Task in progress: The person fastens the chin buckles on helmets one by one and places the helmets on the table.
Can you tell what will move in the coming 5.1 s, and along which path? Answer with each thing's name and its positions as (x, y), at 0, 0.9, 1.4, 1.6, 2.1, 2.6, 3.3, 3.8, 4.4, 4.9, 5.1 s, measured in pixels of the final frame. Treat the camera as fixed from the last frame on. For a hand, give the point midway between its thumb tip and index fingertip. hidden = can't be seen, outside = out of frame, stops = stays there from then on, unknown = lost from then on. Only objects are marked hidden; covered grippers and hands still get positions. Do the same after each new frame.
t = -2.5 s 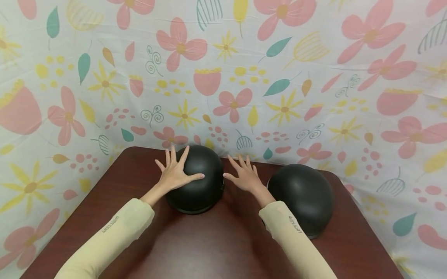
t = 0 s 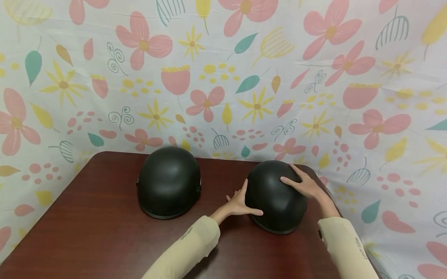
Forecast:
black helmet with chin strap: (276, 197) (271, 193) (258, 185) (257, 184) (259, 185) (261, 185) (257, 184) (261, 186) (259, 187) (254, 183) (251, 181)
left hand: (261, 193) (259, 185) (254, 169) (254, 166) (257, 167) (261, 167) (257, 171) (265, 176) (270, 184) (273, 191) (270, 194)

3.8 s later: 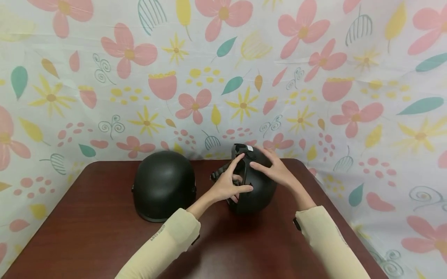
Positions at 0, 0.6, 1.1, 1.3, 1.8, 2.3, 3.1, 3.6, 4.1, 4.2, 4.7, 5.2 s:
black helmet with chin strap: (251, 179) (250, 180) (245, 177) (242, 176) (240, 175) (247, 176) (253, 178) (255, 177) stops
left hand: (255, 170) (260, 177) (263, 183) (262, 187) (259, 190) (244, 178) (221, 163) (225, 167) (227, 174) (227, 174) (230, 174) (228, 170)
right hand: (261, 155) (260, 158) (270, 160) (272, 163) (275, 167) (283, 170) (276, 163) (250, 166) (239, 174) (240, 175) (244, 173) (247, 169)

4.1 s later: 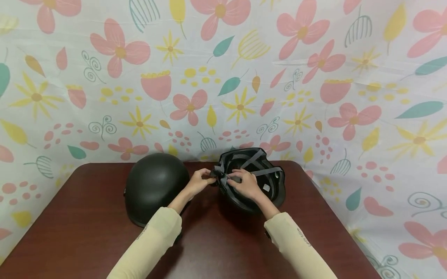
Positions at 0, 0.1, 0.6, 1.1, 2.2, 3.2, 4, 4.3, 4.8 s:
left hand: (223, 177) (223, 177) (226, 177) (224, 174) (219, 157) (221, 160) (221, 162) (222, 163) (225, 164)
right hand: (235, 178) (236, 179) (240, 177) (243, 172) (248, 172) (256, 175) (255, 180) (253, 179) (251, 174)

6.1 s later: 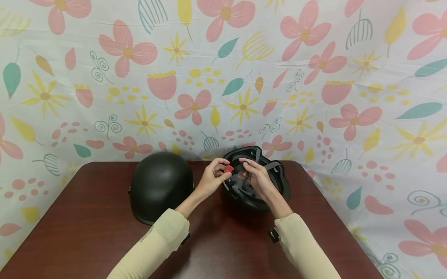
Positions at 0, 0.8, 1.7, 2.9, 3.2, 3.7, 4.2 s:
left hand: (237, 169) (243, 172) (247, 175) (247, 174) (247, 174) (247, 177) (246, 182)
right hand: (247, 161) (246, 167) (249, 164) (248, 170) (250, 170) (260, 173) (282, 167)

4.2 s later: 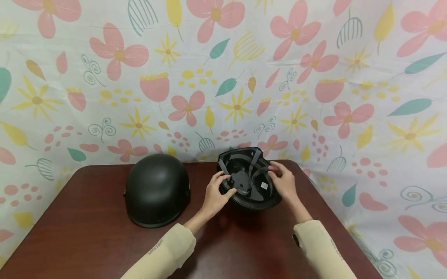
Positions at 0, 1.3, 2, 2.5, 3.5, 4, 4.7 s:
black helmet with chin strap: (249, 178) (233, 175) (230, 176) (229, 177) (226, 177) (222, 169) (232, 170)
left hand: (241, 182) (224, 167) (224, 169) (224, 170) (225, 170) (219, 161) (224, 164)
right hand: (277, 166) (262, 187) (254, 193) (260, 183) (231, 151) (243, 148) (261, 157)

